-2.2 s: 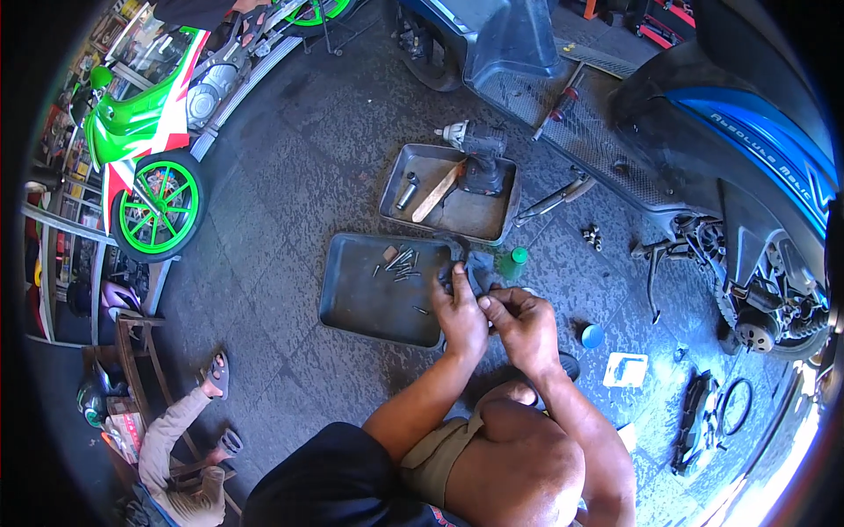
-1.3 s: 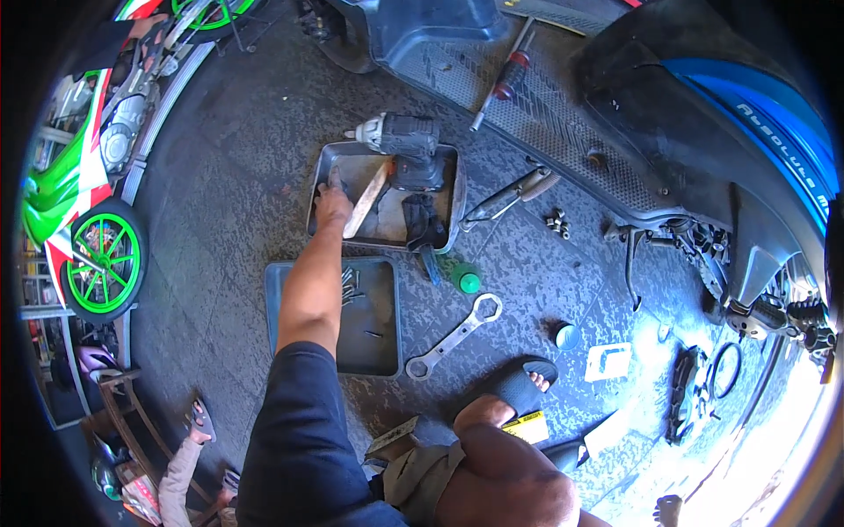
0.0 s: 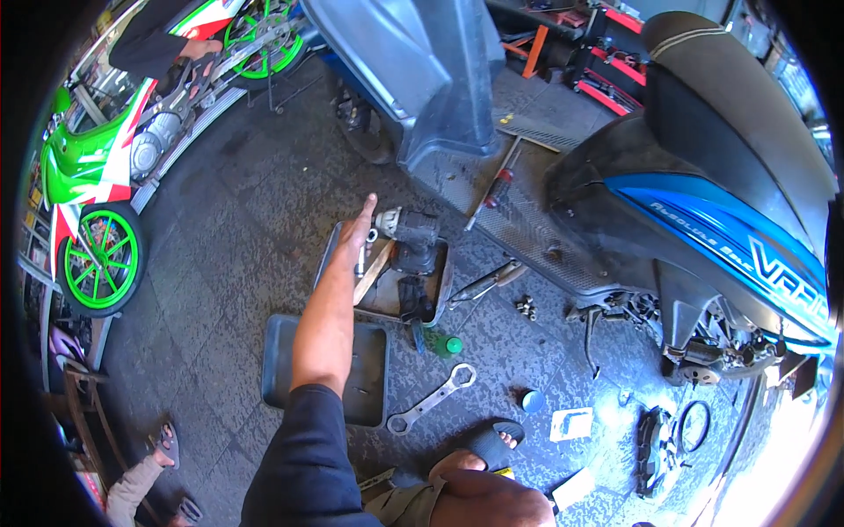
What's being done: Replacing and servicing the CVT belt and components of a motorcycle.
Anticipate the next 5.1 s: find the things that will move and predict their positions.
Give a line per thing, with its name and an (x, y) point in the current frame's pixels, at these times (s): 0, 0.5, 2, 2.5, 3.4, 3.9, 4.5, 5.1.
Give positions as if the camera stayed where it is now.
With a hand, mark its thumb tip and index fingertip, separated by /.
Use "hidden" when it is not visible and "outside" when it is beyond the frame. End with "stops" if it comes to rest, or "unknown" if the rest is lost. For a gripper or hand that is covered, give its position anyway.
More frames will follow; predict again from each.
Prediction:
cordless impact wrench: (411, 237) (411, 237) (411, 237) (411, 237) (408, 287) (427, 368) (678, 463) outside
long metal socket: (360, 261) (370, 270) (432, 318) (430, 318) (389, 357) hidden hidden hidden
short metal socket: (372, 236) (383, 246) hidden hidden (394, 334) hidden hidden hidden
left hand: (378, 195)/(381, 226) (382, 213)/(386, 231) (400, 251)/(419, 271) (406, 250)/(422, 271) (390, 284)/(398, 291) (383, 389)/(399, 349) (617, 458)/(616, 394) (685, 497)/(676, 468)

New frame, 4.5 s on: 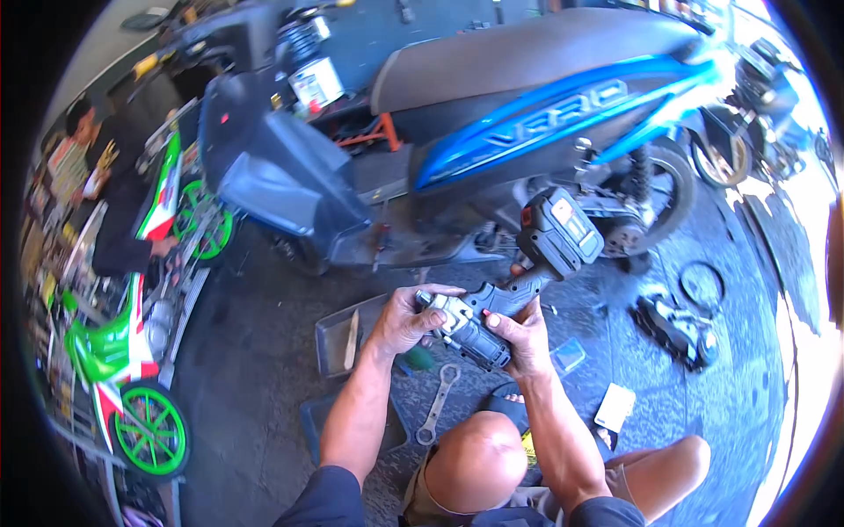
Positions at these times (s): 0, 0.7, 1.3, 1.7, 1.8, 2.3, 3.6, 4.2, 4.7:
cordless impact wrench: (508, 292) (619, 334) (621, 346) (619, 347) (620, 349) (656, 359) (579, 293) (554, 286) (552, 283)
short metal socket: hidden hidden (531, 292) (539, 294) (546, 300) (592, 305) (545, 250) (539, 236) (539, 235)
left hand: (445, 316)/(458, 295) (577, 312)/(574, 307) (527, 273)/(537, 274) (534, 279)/(541, 276) (541, 287)/(550, 284) (480, 278)/(496, 295) (477, 290)/(483, 298) (512, 235)/(512, 249) (508, 231)/(515, 246)
right hand: (487, 321)/(507, 274) (611, 345)/(612, 299) (598, 364)/(608, 320) (601, 362)/(608, 320) (604, 362)/(609, 321) (641, 375)/(657, 330) (551, 289)/(559, 278) (538, 272)/(547, 262) (536, 269)/(545, 259)

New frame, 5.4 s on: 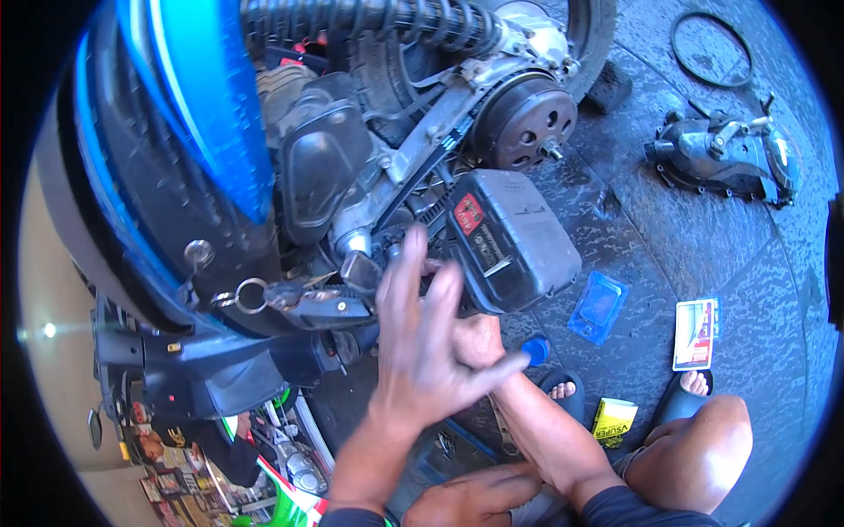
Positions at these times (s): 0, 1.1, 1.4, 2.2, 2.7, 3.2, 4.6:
cordless impact wrench: (488, 257) (504, 260) (511, 259) (510, 261) (506, 263) (501, 261) (476, 272)
left hand: (499, 351)/(448, 268) (512, 314)/(513, 212) (511, 313)/(521, 217) (512, 312)/(525, 214) (511, 312)/(526, 218) (504, 318)/(522, 205) (381, 267)/(406, 265)
right hand: (413, 309)/(424, 265) (407, 280)/(422, 238) (412, 278)/(427, 236) (422, 294)/(434, 253) (431, 299)/(445, 258) (431, 307)/(442, 263) (447, 313)/(454, 254)

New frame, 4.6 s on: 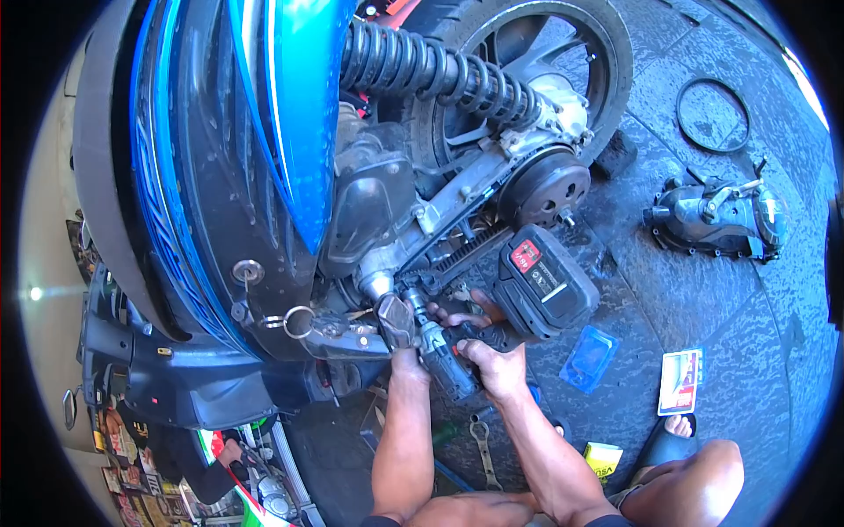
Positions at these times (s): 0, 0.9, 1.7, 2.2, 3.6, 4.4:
cordless impact wrench: (494, 316) (628, 387) (574, 430) (582, 425) (563, 482) (551, 479)
long metal socket: hidden (479, 410) (479, 410) (479, 410) (479, 411) (448, 455)
short metal socket: (413, 299) (442, 470) (389, 452) (389, 452) (389, 452) hidden
green plastic bottle: (444, 431) (444, 431) (457, 424) (379, 472) (373, 491) (373, 491)
left hand: (405, 302)/(428, 304) (457, 463)/(462, 471) (442, 439)/(427, 428) (392, 486)/(380, 484) (507, 397)/(488, 388) (449, 404)/(473, 415)
right hand: (465, 351)/(476, 298) (610, 401)/(627, 321) (555, 445)/(566, 377) (564, 440)/(569, 376) (540, 495)/(564, 426) (523, 502)/(534, 436)

